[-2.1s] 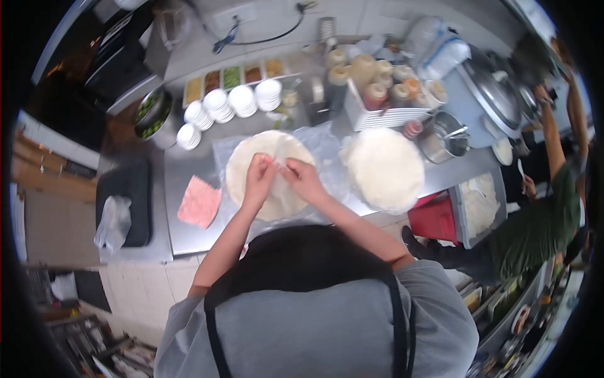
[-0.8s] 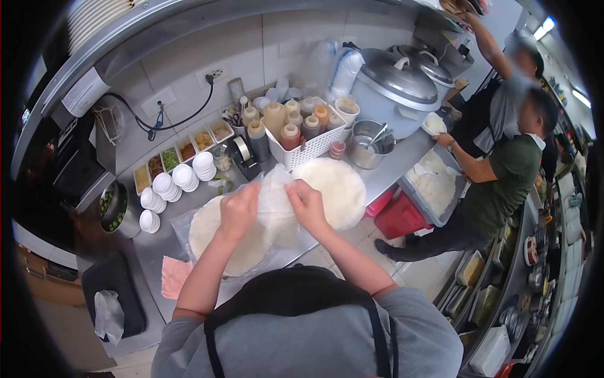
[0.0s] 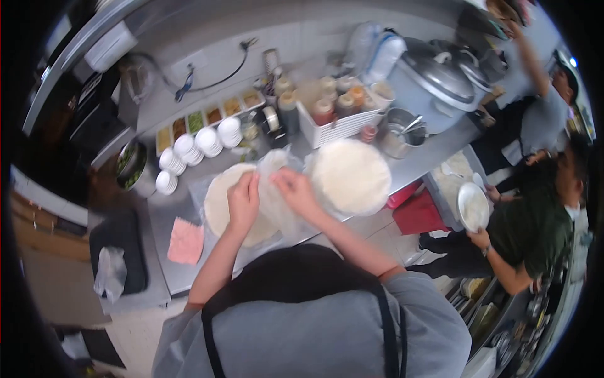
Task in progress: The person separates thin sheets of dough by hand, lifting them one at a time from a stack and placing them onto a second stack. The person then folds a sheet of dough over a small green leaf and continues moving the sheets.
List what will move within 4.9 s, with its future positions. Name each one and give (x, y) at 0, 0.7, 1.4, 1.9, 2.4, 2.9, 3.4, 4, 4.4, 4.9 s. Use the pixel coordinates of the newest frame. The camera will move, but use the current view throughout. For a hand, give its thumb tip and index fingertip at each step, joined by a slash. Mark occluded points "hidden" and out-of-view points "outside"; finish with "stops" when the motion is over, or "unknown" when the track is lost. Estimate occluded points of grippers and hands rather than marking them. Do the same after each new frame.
thin translucent dough sheet: (275, 192) (239, 199) (252, 176) (248, 196) (263, 195) (257, 187) (247, 196) (245, 201) (251, 200) (254, 194)
left hand: (251, 172)/(252, 173) (222, 177)/(224, 173) (211, 156)/(216, 161) (231, 173)/(233, 176) (254, 182)/(252, 184) (240, 167)/(239, 171) (238, 176)/(235, 177) (228, 176)/(225, 179) (240, 185)/(234, 180) (242, 179)/(237, 172)
right hand: (277, 175)/(278, 173) (253, 166)/(251, 162) (292, 144)/(289, 149) (267, 178)/(260, 182) (269, 174)/(274, 171) (271, 169)/(273, 170) (253, 178)/(255, 179) (250, 184)/(256, 180) (253, 178)/(259, 173) (255, 176)/(265, 173)

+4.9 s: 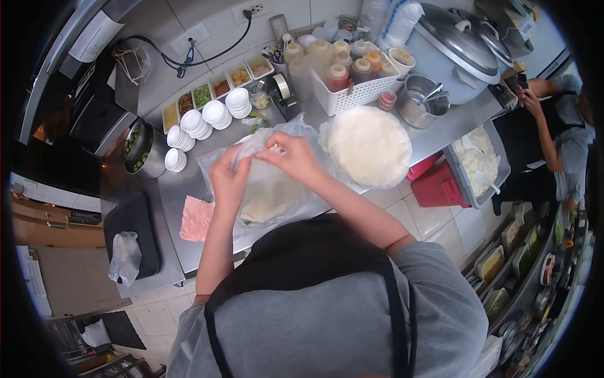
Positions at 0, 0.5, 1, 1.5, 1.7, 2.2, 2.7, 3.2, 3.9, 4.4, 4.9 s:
thin translucent dough sheet: (262, 168) (269, 158) (272, 155) (261, 147) (258, 146) (356, 140) (254, 139) (254, 182) (260, 146) (309, 144) (371, 144)
left hand: (249, 153)/(243, 146) (269, 143)/(263, 136) (256, 139)/(254, 137) (199, 153)/(203, 154) (185, 158)/(191, 159) (205, 162)/(212, 160) (219, 184)/(218, 179) (223, 192)/(219, 188) (234, 126)/(247, 97) (273, 144)/(281, 113) (317, 128)/(316, 115)
right hand: (264, 149)/(275, 145) (278, 137)/(284, 129) (279, 129)/(286, 125) (309, 101)/(314, 105) (323, 92)/(325, 97) (380, 85)/(376, 88) (277, 95)/(278, 79) (285, 175)/(287, 155) (295, 134)/(275, 133) (355, 132)/(339, 128) (406, 134)/(396, 133)

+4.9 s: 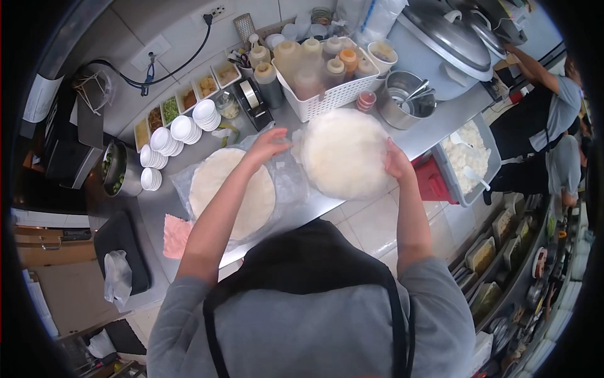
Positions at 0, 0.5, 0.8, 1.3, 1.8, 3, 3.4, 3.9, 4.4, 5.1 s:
thin translucent dough sheet: (347, 154) (319, 169) stops
left hand: (286, 143)/(285, 127) (191, 213)/(191, 206) (193, 218)/(193, 215) (201, 208)/(199, 203) (197, 152)/(193, 144) (214, 209)/(212, 206) (218, 201)/(214, 198) (219, 203)/(216, 198) (217, 204)/(215, 204) (214, 223)/(189, 209)
right hand: (387, 139)/(376, 138) (402, 126)/(401, 125) (282, 152)/(277, 152) (249, 219)/(256, 221) (250, 212)/(254, 218) (246, 191)/(249, 190) (242, 209)/(238, 209) (245, 212)/(243, 212) (218, 214)/(213, 196) (213, 181)/(212, 176)

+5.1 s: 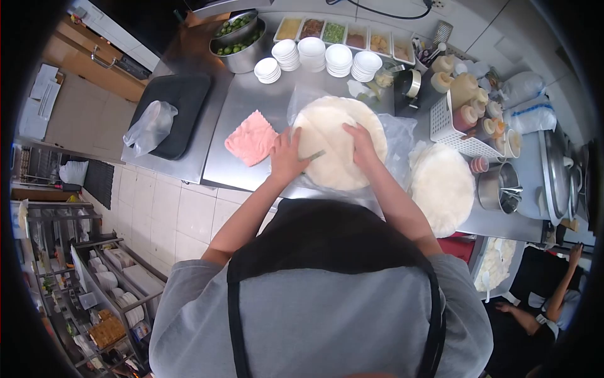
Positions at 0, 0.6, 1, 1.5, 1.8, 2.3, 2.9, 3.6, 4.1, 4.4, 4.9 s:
round pale dough sheet: (338, 140) (339, 139) (388, 139) (408, 137) (457, 151) (339, 142) (336, 140) (342, 142) (342, 143) (342, 141) (344, 136)
left hand: (310, 155)/(299, 126) (321, 148)/(317, 128) (324, 148)/(320, 126) (358, 153)/(357, 126) (357, 152)/(354, 124) (295, 135)/(304, 136) (326, 139)/(329, 142) (337, 148)/(340, 150) (331, 144)/(334, 146) (338, 146)/(332, 151) (299, 134)/(290, 140)
right hand: (345, 122)/(342, 117) (357, 106)/(363, 104) (421, 128)/(419, 130) (449, 122)/(443, 118) (484, 115)/(479, 109) (322, 175)/(320, 169) (340, 150)/(339, 142) (345, 152)/(346, 153) (352, 149)/(350, 152) (344, 151)/(347, 155) (389, 142)/(393, 146)

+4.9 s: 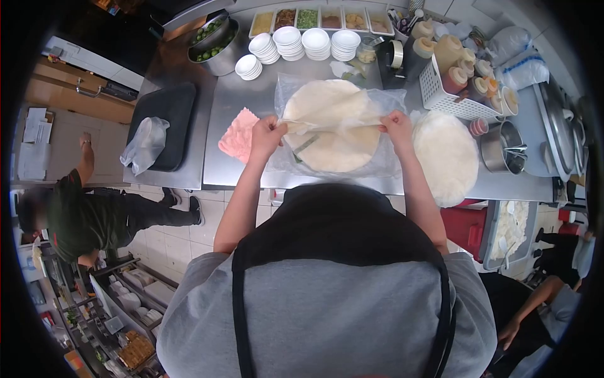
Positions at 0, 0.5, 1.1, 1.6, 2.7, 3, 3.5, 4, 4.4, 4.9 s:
round pale dough sheet: (332, 117) (332, 125) (333, 125) (328, 124) (339, 126) (342, 124) (341, 124) (342, 121) stops
left hand: (286, 123)/(279, 130) (326, 117)/(322, 110) (302, 97)/(296, 94) (304, 97)/(300, 89) (323, 149)/(320, 146) (354, 144)/(356, 139) (361, 141)/(358, 140) stops
right hand: (380, 116)/(385, 119) (355, 131)/(357, 117) (369, 113)/(373, 111) (348, 102)/(357, 87) (392, 123)/(389, 126) (379, 131)/(373, 140) (376, 127)/(370, 135) (373, 124)/(369, 131) (378, 110)/(373, 116) (375, 109)/(370, 114)

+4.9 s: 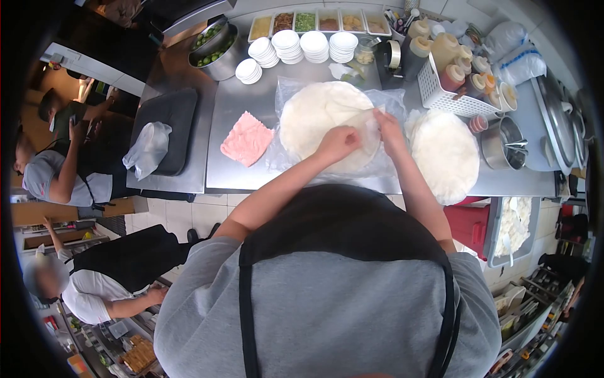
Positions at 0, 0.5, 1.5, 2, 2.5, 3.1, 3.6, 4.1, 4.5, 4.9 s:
round pale dough sheet: (345, 121) (367, 113) (431, 70) (331, 120) (331, 125) (334, 124) (333, 121) (333, 122) (333, 126) (334, 119)
left hand: (360, 142)/(356, 140) (352, 153)/(348, 150) (361, 150)/(364, 124) (295, 117)/(310, 117) (299, 130)/(303, 130) (325, 130)/(326, 124) (333, 137)/(329, 132) (327, 136)/(324, 136) (316, 132)/(314, 133) (336, 129)/(325, 133)
right hand: (374, 109)/(370, 114) (397, 83)/(394, 84) (461, 43)/(455, 43) (322, 125)/(321, 112) (327, 142)/(326, 134) (341, 128)/(337, 125) (339, 129)/(338, 125) (339, 132)/(340, 119) (346, 129)/(347, 119) (334, 131)/(333, 126)

